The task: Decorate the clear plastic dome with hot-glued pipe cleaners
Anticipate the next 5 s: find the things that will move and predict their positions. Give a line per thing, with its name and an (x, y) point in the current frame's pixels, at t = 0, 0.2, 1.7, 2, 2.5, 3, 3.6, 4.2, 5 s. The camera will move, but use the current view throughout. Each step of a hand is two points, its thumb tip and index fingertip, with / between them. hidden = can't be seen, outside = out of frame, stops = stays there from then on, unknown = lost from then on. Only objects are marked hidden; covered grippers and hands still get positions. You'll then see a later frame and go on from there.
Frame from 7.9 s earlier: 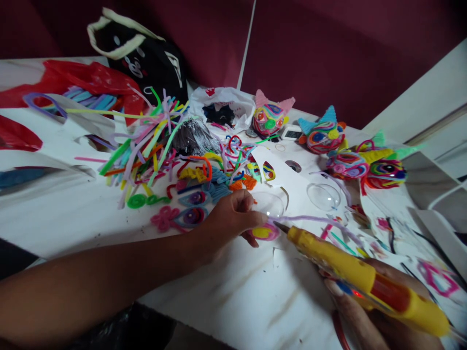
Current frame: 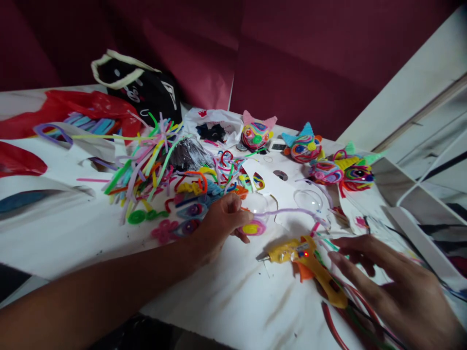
pink and yellow pipe cleaner coil with lilac tail: (252, 227) (254, 229) (252, 225) (252, 223) (252, 222) (252, 221) (263, 222) (268, 248) (262, 241)
left hand: (256, 215)/(236, 213) (257, 220)/(238, 216) (256, 212)/(237, 212) (255, 210)/(237, 211) (254, 208)/(241, 210) (251, 206)/(244, 205) (255, 209)/(254, 208) (272, 238)/(260, 225) (264, 233)/(248, 223)
right hand: (336, 262)/(335, 251) (334, 243)/(325, 227) (268, 217)/(270, 226) (268, 217)/(269, 224) (266, 217)/(275, 221) (269, 213)/(270, 205) (280, 212)/(278, 220) (268, 238)/(280, 233) (276, 225)/(279, 219)

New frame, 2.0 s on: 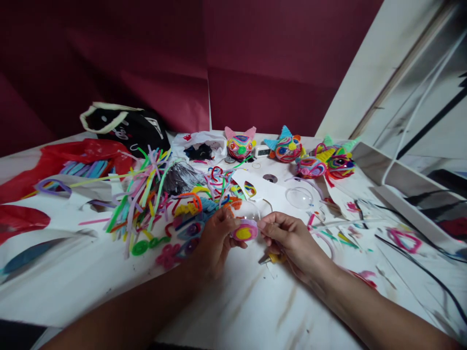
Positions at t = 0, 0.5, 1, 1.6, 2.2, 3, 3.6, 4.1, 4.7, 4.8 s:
pink and yellow pipe cleaner coil with lilac tail: (244, 231) (244, 231) (243, 230) (254, 229) (262, 252) (256, 246) (255, 240) (253, 235) stops
left hand: (244, 219)/(230, 223) (242, 218)/(234, 222) (238, 217)/(235, 216) (245, 218)/(246, 217) (264, 241)/(253, 231) (257, 238)/(242, 232) (254, 235)/(240, 230) (252, 231)/(237, 226) (250, 228)/(235, 226) (249, 228)/(235, 226)
right hand: (257, 223)/(261, 229) (254, 224)/(266, 225) (255, 219)/(260, 211) (264, 216)/(267, 223) (258, 243)/(271, 235) (264, 229)/(269, 222) (259, 231)/(269, 234) (262, 227)/(269, 232) (265, 224)/(270, 231) (265, 221)/(271, 228)

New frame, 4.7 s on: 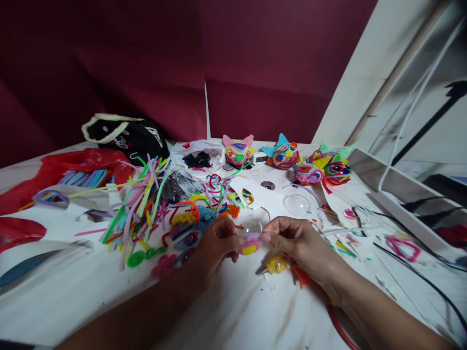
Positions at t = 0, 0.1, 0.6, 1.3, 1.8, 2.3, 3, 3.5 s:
yellow hot glue gun: (283, 265) (283, 265) (283, 265) (283, 265) (283, 265) (302, 263) (318, 250) (333, 234)
pink and yellow pipe cleaner coil with lilac tail: (249, 245) (248, 244) (248, 244) (247, 241) (245, 239) (246, 239) (241, 233) (239, 230)
left hand: (247, 239)/(231, 236) (245, 239)/(232, 236) (244, 236)/(231, 233) (243, 234)/(230, 232) (242, 232)/(229, 230) (243, 233)/(229, 231) (238, 227)/(225, 225) (237, 222)/(223, 223)
right hand: (260, 235)/(266, 241) (260, 232)/(268, 238) (270, 231)/(267, 239) (266, 229)/(271, 239) (274, 220)/(274, 224) (313, 270)/(315, 268) (327, 260)/(326, 262) (335, 252)/(326, 236)

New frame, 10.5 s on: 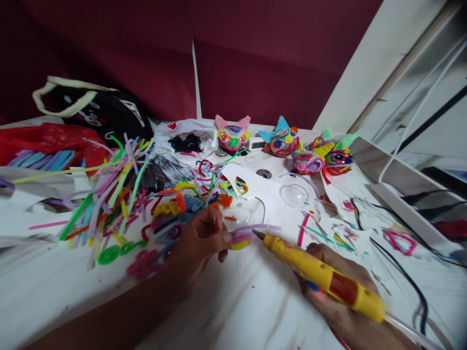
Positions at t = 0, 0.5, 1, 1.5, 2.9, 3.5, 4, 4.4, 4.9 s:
yellow hot glue gun: (321, 274) (320, 276) (320, 278) (322, 276) (321, 283) (324, 278) (322, 276) (322, 266) (289, 267)
pink and yellow pipe cleaner coil with lilac tail: (241, 240) (242, 245) (242, 243) (240, 242) (242, 247) (242, 244) (239, 240) (237, 238) (226, 225)
left hand: (237, 235)/(217, 232) (243, 239)/(220, 237) (239, 237)/(217, 235) (234, 234)/(216, 232) (243, 243)/(223, 238) (239, 238)/(218, 235) (233, 233)/(214, 231) (230, 229)/(213, 228) (221, 218)/(205, 219)

